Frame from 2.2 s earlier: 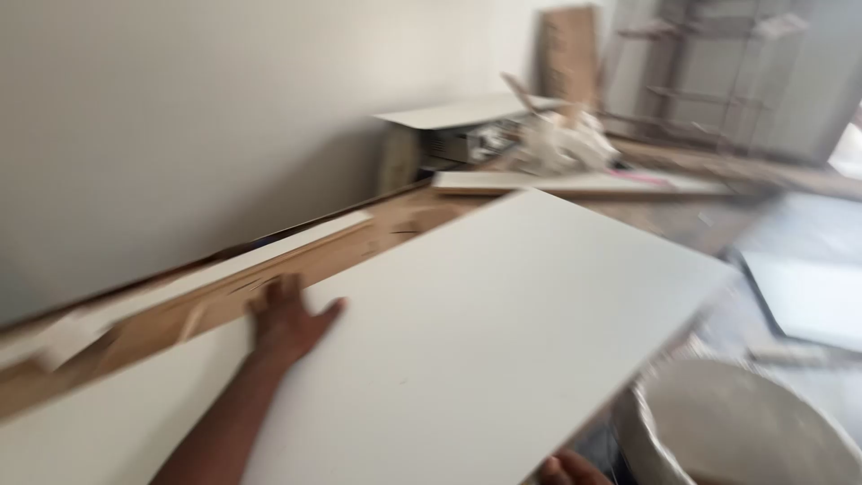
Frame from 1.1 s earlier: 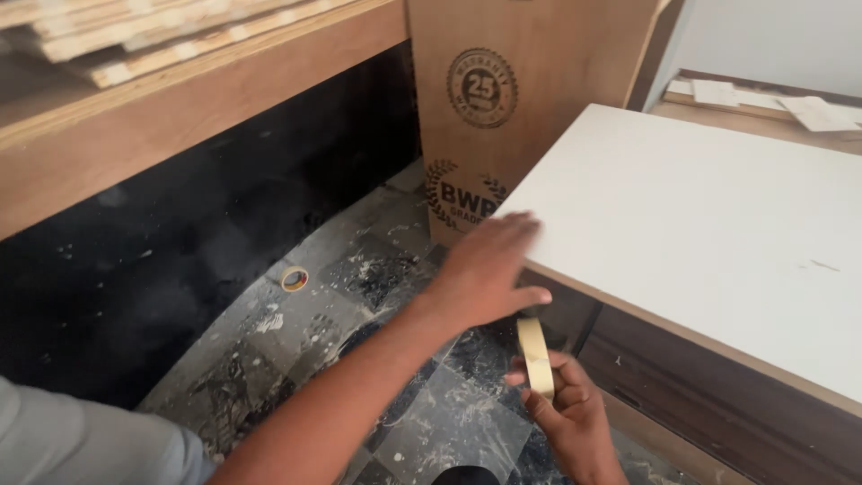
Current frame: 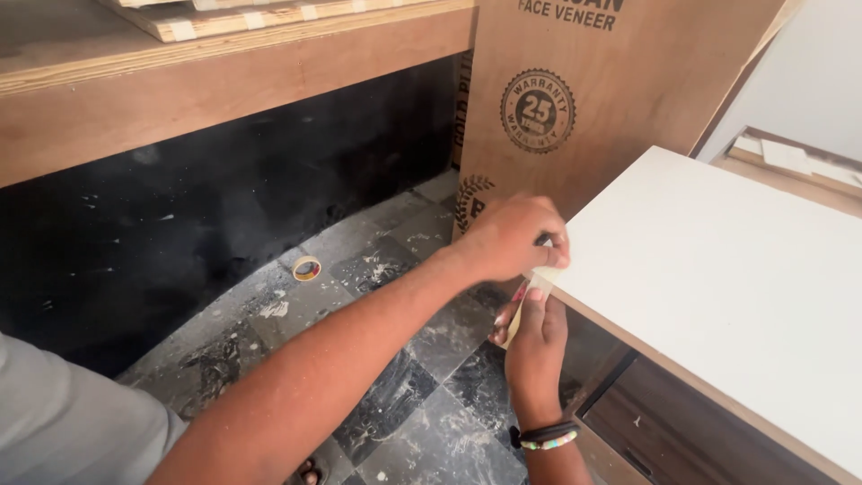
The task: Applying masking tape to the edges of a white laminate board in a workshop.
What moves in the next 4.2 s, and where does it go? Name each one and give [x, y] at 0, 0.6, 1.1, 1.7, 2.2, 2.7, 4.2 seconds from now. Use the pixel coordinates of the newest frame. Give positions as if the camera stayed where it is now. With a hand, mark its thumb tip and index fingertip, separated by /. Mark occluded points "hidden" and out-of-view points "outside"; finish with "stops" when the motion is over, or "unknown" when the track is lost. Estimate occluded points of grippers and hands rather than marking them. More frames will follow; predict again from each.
masking tape roll: [513, 321] [510, 317] [557, 408] [567, 382] [532, 396] outside outside
left hand: [564, 259]/[556, 245] [530, 313]/[556, 258] [571, 373]/[590, 296] [635, 325]/[622, 303] [605, 380]/[631, 338] outside/[664, 434] outside
right hand: [535, 290]/[515, 299] [528, 300]/[509, 301] [545, 401]/[580, 359] [596, 360]/[570, 369] [590, 372]/[566, 373] outside/[672, 447] outside

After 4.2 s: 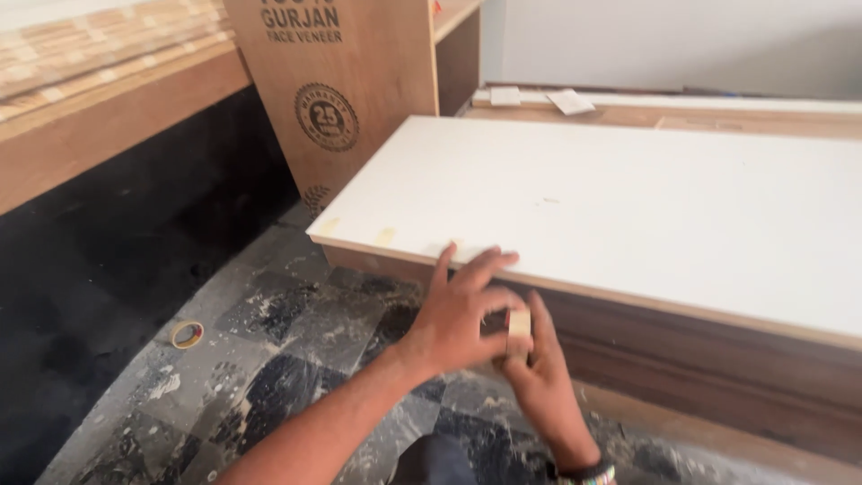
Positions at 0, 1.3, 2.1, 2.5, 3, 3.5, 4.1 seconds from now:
masking tape roll: [516, 335] [526, 337] [588, 340] [593, 335] [620, 366] [688, 379] [678, 365]
left hand: [525, 341]/[510, 301] [548, 272]/[553, 238] [633, 264]/[611, 252] [625, 317]/[629, 269] [662, 344]/[659, 283] [734, 324]/[710, 318] [734, 349]/[727, 303]
right hand: [504, 358]/[533, 298] [544, 322]/[541, 298] [610, 310]/[591, 318] [606, 312]/[585, 312] [615, 376]/[614, 333] [696, 356]/[676, 334] [696, 343]/[668, 353]

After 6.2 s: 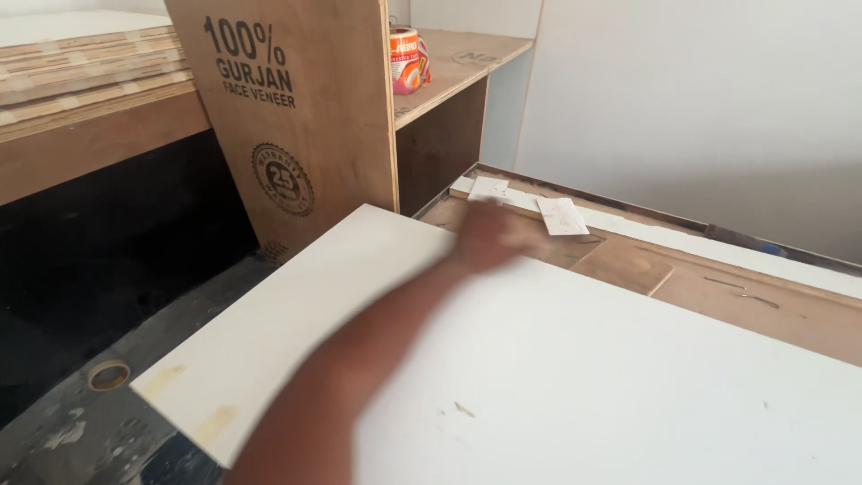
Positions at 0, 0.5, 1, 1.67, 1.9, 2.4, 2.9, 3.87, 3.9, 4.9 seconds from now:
large white laminate board: [539, 384] [569, 410] outside outside outside outside stops
left hand: [539, 248]/[516, 234] [436, 228]/[400, 222] outside outside outside outside outside outside outside outside

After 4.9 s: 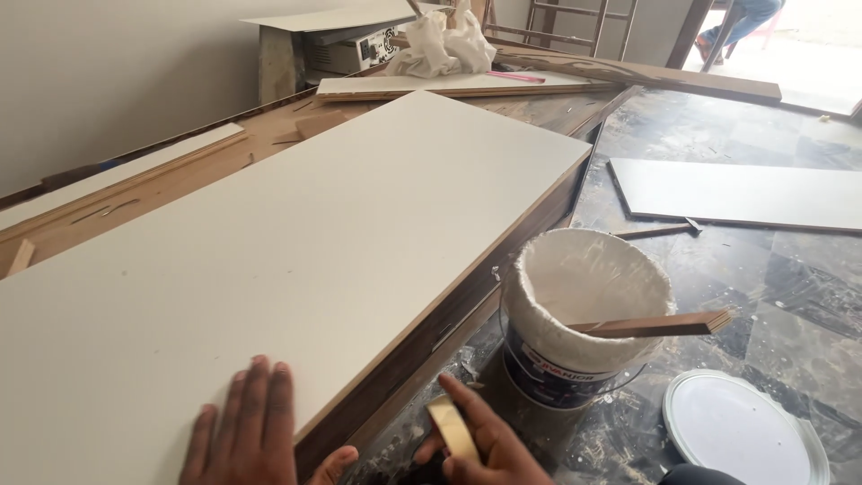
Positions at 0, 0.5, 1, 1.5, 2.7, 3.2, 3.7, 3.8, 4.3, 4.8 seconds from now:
masking tape roll: [453, 434] [422, 407] [382, 445] [356, 413] [423, 354] [449, 348] [473, 342] [491, 334] [483, 331] [445, 332]
left hand: [348, 445]/[279, 367] [450, 419]/[406, 368] [356, 352]/[344, 358] [367, 377]/[331, 328] [411, 278]/[396, 287] [429, 307]/[414, 279] [484, 316]/[440, 285] [505, 319]/[470, 304] [475, 282]/[463, 284] [444, 260]/[424, 262]
right hand: [448, 455]/[449, 381] [438, 443]/[406, 352] [366, 400]/[339, 415] [350, 376]/[334, 394] [422, 319]/[403, 334] [414, 328]/[401, 343] [472, 355]/[446, 304] [490, 361]/[456, 297] [477, 324]/[449, 293] [452, 298]/[435, 304]

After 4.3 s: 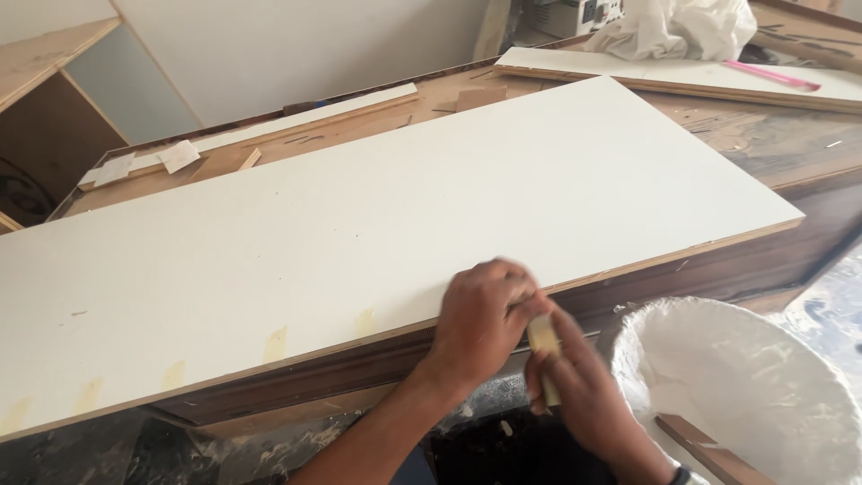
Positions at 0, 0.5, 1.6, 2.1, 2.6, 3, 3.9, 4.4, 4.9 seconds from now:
masking tape roll: [544, 361] [513, 341] [526, 366] [574, 358] [596, 312] [577, 321] [642, 307] [611, 305] [614, 313]
left hand: [552, 306]/[540, 302] [530, 269]/[510, 263] [539, 310]/[528, 267] [568, 307]/[549, 255] [613, 235]/[599, 233] [605, 263]/[599, 237] [670, 301]/[634, 258] [638, 216]/[611, 194] [635, 255]/[624, 201]
right hand: [543, 350]/[535, 305] [533, 311]/[518, 308] [535, 323]/[520, 344] [562, 378]/[564, 315] [607, 276]/[587, 298] [591, 288]/[576, 297] [640, 316]/[646, 253] [635, 268]/[607, 270] [623, 266]/[601, 271]

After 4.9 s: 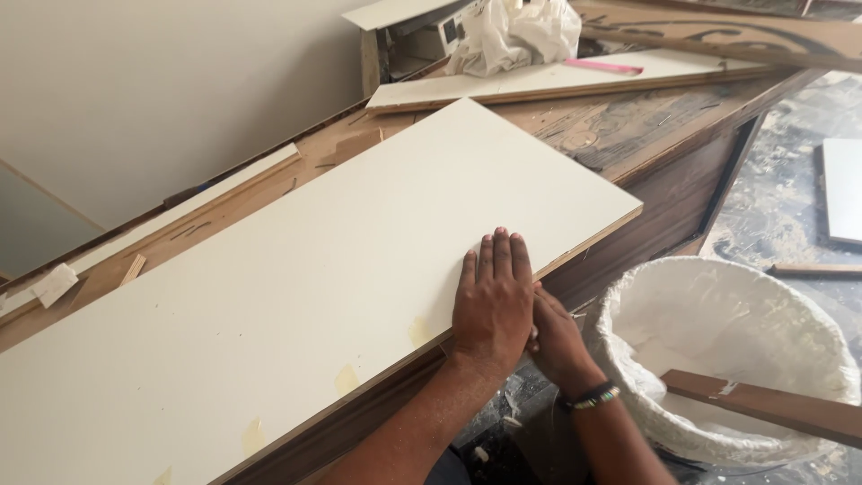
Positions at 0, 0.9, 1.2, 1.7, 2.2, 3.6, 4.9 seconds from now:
masking tape roll: [533, 337] [575, 309] [560, 303] [568, 323] hidden [572, 274] hidden
left hand: [533, 282]/[509, 234] [571, 234]/[552, 234] [552, 226]/[504, 183] [581, 254]/[560, 196] [563, 242]/[556, 200] [647, 218]/[621, 183] [282, 352]/[215, 305]
right hand: [529, 289]/[512, 298] [579, 273]/[559, 278] [565, 264]/[546, 272] [573, 273]/[550, 264] [532, 284]/[530, 274] [607, 258]/[614, 229] unknown

